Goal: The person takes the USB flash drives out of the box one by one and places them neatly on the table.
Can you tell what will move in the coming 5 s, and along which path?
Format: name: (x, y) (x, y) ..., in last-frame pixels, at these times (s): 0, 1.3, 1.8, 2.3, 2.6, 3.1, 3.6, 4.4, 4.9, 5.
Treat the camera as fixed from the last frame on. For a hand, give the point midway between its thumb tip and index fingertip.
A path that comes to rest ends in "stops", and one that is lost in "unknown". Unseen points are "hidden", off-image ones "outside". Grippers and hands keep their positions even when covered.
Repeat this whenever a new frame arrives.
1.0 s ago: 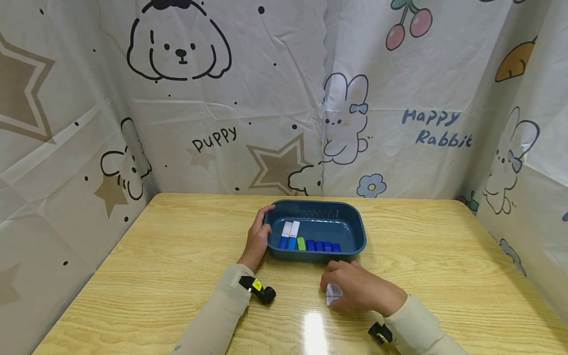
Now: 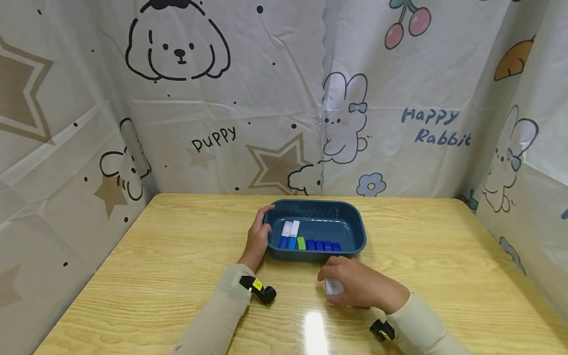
right hand: (316, 286) (297, 233) (289, 217) (289, 220) (289, 224) (287, 229) stops

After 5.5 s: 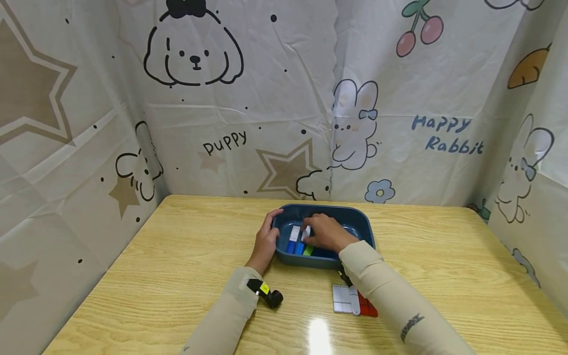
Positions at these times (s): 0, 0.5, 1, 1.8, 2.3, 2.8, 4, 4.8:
white USB flash drive: (306, 233) (305, 231) (305, 228) (303, 228) (311, 243) (317, 258) (323, 286) (325, 296)
right hand: (296, 233) (295, 231) (295, 227) (295, 227) (303, 242) (310, 257) (322, 288) (320, 294)

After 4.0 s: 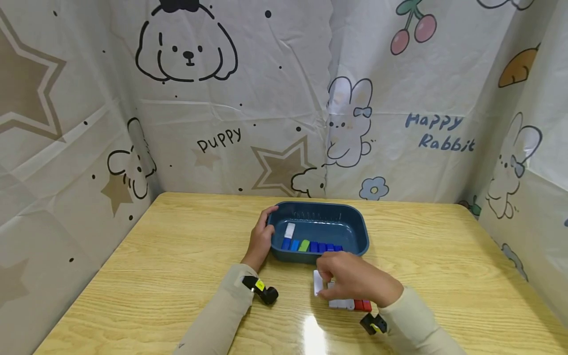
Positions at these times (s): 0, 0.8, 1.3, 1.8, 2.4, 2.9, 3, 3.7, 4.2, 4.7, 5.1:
white USB flash drive: (318, 283) (320, 292) stops
right hand: (317, 285) (315, 291) (310, 292) (311, 294) (312, 296) (313, 296) (313, 296) (313, 296) (313, 296) (310, 290) (309, 284)

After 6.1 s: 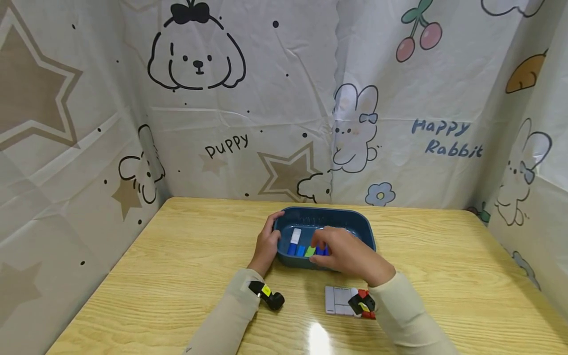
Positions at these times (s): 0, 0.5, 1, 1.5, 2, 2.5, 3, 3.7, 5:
white USB flash drive: (296, 236) (296, 236) (296, 236) (296, 236) (295, 239) (302, 238) (310, 237) hidden (308, 233)
right hand: (304, 252) (295, 235) (290, 226) (288, 229) (289, 234) (293, 237) (301, 236) (303, 235) (301, 228)

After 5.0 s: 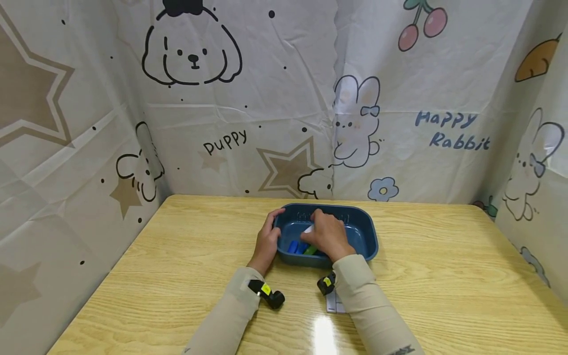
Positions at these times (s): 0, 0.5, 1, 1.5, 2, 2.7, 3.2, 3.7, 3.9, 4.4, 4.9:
white USB flash drive: (308, 231) (309, 231) (316, 242) (319, 255) (319, 270) (320, 288) (319, 293) stops
right hand: (302, 225) (299, 227) (306, 239) (309, 253) (307, 268) (308, 285) stops

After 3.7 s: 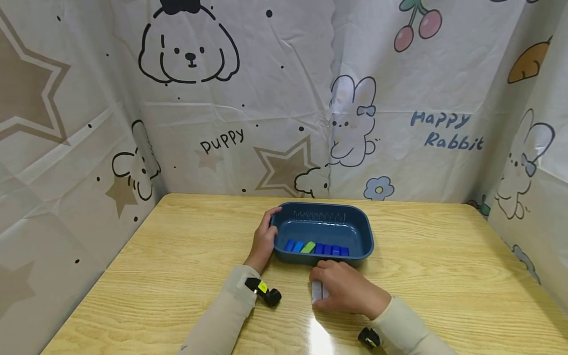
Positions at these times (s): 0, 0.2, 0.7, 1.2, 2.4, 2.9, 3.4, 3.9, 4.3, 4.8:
right hand: (306, 290) (306, 290) (306, 290) (305, 286) (332, 239) (332, 240) (329, 244) (328, 237) (326, 243) (325, 243)

